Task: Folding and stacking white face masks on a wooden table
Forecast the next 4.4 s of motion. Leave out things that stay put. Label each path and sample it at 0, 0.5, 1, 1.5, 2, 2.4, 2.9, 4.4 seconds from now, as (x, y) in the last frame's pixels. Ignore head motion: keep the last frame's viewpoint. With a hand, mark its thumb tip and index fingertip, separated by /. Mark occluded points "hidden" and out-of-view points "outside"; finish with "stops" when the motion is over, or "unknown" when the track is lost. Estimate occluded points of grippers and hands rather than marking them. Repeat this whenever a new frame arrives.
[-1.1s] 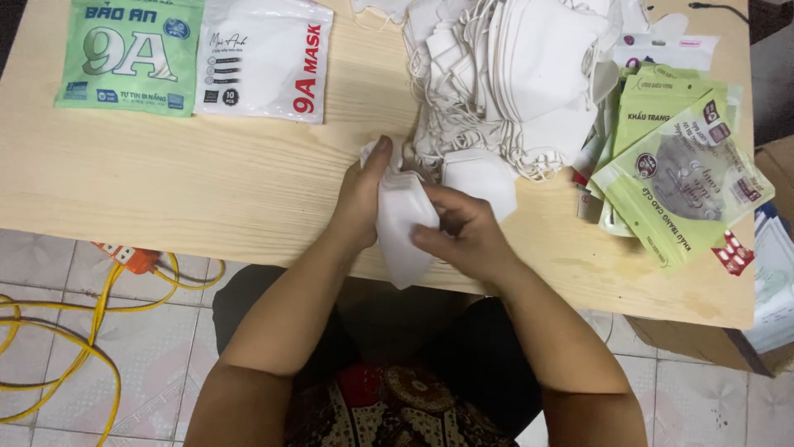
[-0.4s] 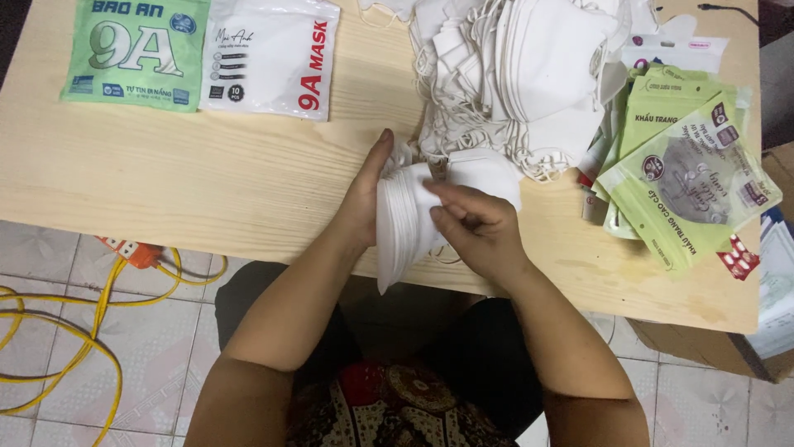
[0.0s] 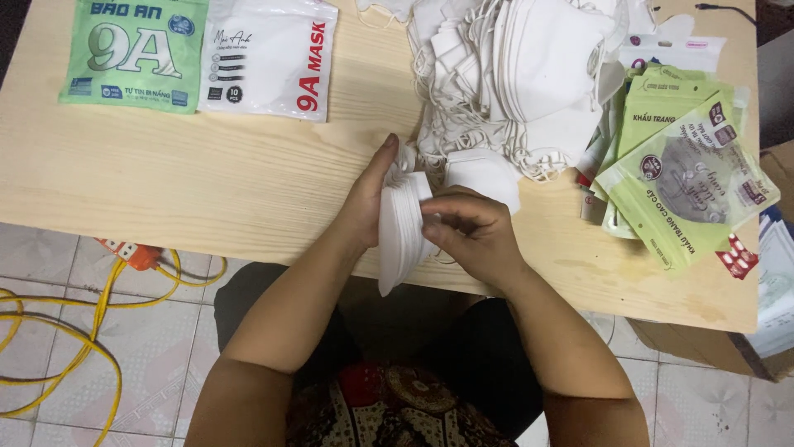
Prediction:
right hand: (420, 229)/(416, 206) (434, 212)/(422, 199) (433, 222)/(428, 190) (424, 226)/(420, 199) (419, 243)/(419, 205) (422, 234)/(423, 194) (424, 234)/(418, 213) (423, 228)/(420, 200)

